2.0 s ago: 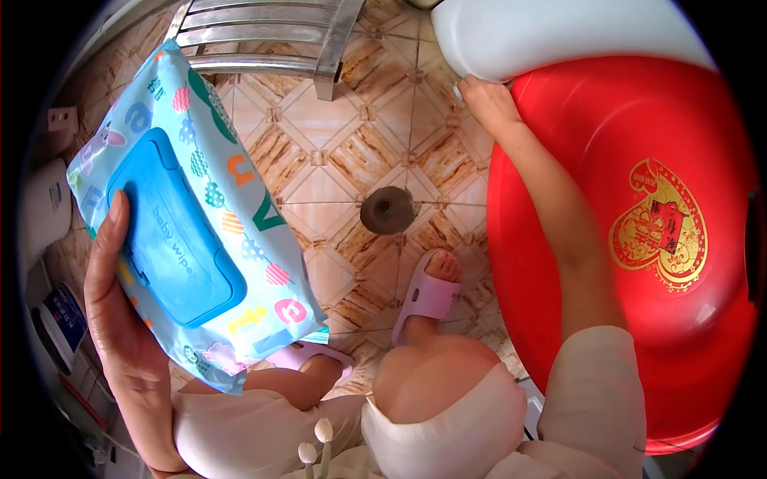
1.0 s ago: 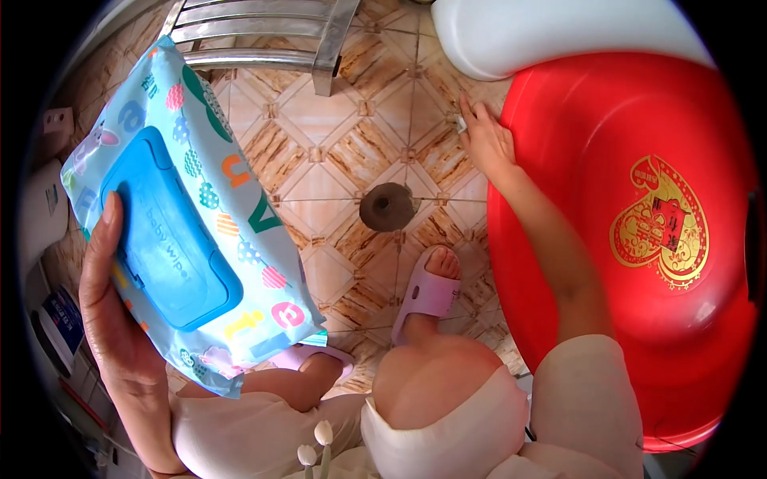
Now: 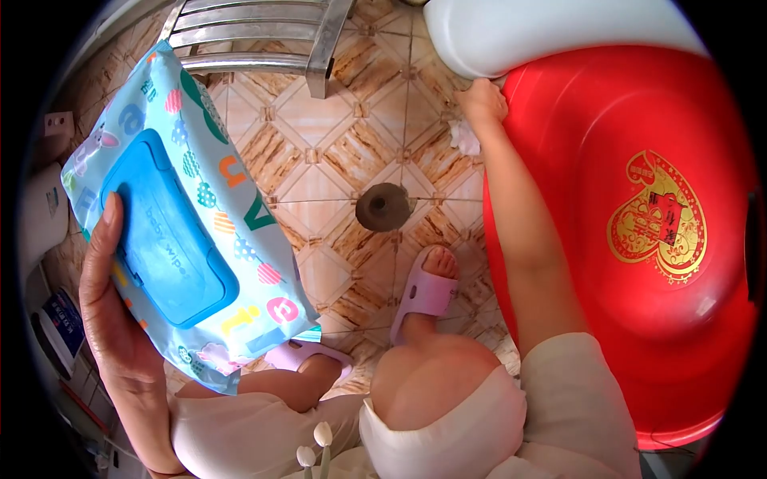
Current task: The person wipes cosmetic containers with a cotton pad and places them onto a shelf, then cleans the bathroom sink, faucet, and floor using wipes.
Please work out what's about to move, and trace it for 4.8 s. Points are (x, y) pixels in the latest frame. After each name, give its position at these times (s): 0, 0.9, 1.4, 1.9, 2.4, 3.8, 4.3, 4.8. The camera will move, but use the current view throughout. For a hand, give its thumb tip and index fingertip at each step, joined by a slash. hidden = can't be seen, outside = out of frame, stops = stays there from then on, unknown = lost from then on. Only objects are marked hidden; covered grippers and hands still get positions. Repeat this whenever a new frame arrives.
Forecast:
right hand: (457, 93)/(474, 93) (460, 100)/(459, 89) (427, 105)/(426, 94) (434, 90)/(434, 88) (491, 106)/(497, 101) (477, 95)/(478, 94) (487, 91)/(495, 87) (505, 86)/(506, 86)

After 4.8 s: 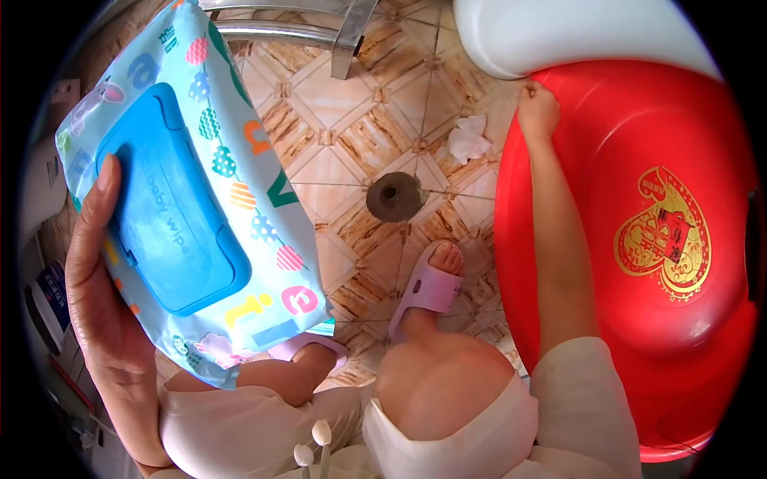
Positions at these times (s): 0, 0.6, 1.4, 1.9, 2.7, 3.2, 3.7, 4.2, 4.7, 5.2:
blue baby wipes pack: (192, 198) (193, 196) (179, 207) (184, 209) (184, 206) (184, 208) (184, 204) (188, 204) (194, 200) (187, 202)
crumpled white wipe: (469, 139) (469, 139) (469, 139) (469, 139) (468, 140) (526, 111) (456, 118) (514, 84) (482, 99) (445, 130)
left hand: (111, 176)/(147, 157) (101, 189)/(128, 157) (82, 192)/(119, 165) (82, 201)/(116, 171) (87, 193)/(123, 166) (94, 198)/(128, 164) (90, 203)/(114, 165) (108, 181)/(145, 160) (115, 172)/(146, 153) (103, 190)/(131, 164)
right hand: (528, 87)/(529, 87) (518, 95)/(513, 93) (450, 130)/(453, 107) (479, 125)/(490, 90) (490, 132)/(499, 125) (525, 119)/(532, 119) (461, 127)/(458, 110) (510, 87)/(509, 85) (480, 100)/(489, 84) (449, 132)/(446, 120)

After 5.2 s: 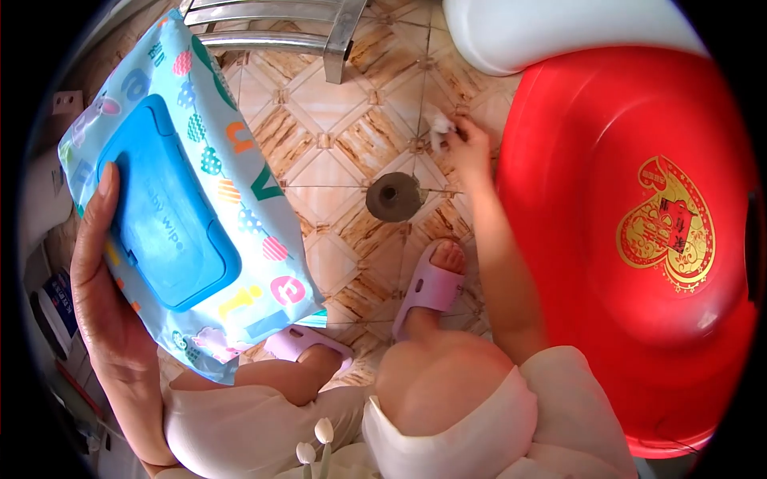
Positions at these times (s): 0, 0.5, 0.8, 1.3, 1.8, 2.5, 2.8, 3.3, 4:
blue baby wipes pack: (188, 202) (190, 200) (189, 197) (186, 199) (183, 194) (160, 198) (171, 195) (175, 189) (170, 200)
crumpled white wipe: (441, 129) (459, 85) (423, 90) (447, 79) (395, 72) (411, 121) (456, 83) (443, 137) (356, 134)
left hand: (110, 191)/(135, 168) (113, 180)/(144, 161) (115, 168)/(149, 156) (114, 180)/(143, 164) (111, 174)/(140, 156) (78, 211)/(96, 169) (88, 198)/(108, 158) (86, 200)/(108, 156) (84, 190)/(116, 162)
right hand: (445, 131)/(441, 119) (462, 82)/(467, 77) (433, 85)/(436, 76) (447, 63)/(449, 58) (393, 72)/(400, 60) (414, 122)/(410, 113) (465, 84)/(461, 73) (446, 148)/(444, 135) (360, 134)/(362, 129)

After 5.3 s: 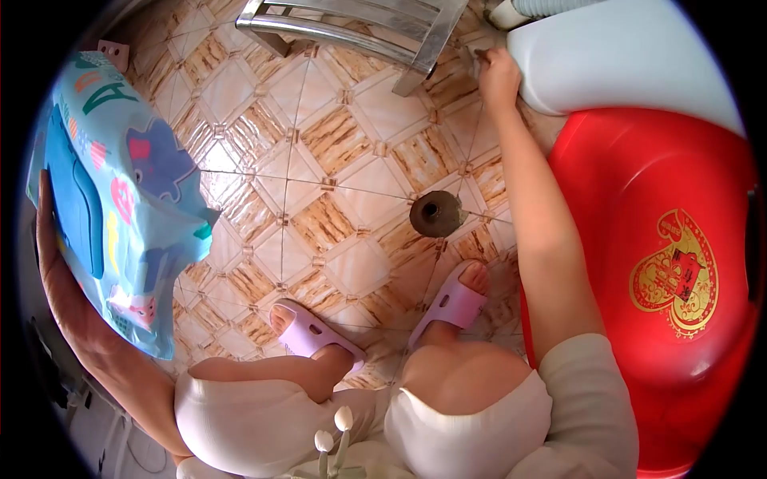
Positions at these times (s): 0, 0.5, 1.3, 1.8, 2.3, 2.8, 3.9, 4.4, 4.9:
blue baby wipes pack: (114, 201) (76, 243) (76, 285) (133, 465) hidden hidden hidden hidden hidden
crumpled white wipe: (473, 62) (447, 135) (320, 173) (176, 244) hidden (80, 415) hidden hidden hidden
left hand: (54, 191)/(68, 156) (41, 255)/(48, 227) (56, 305)/(59, 277) (117, 461)/(117, 440) unknown
right hand: (485, 57)/(479, 51) (454, 150)/(446, 130) (320, 197)/(317, 189) (176, 233)/(166, 216) unknown

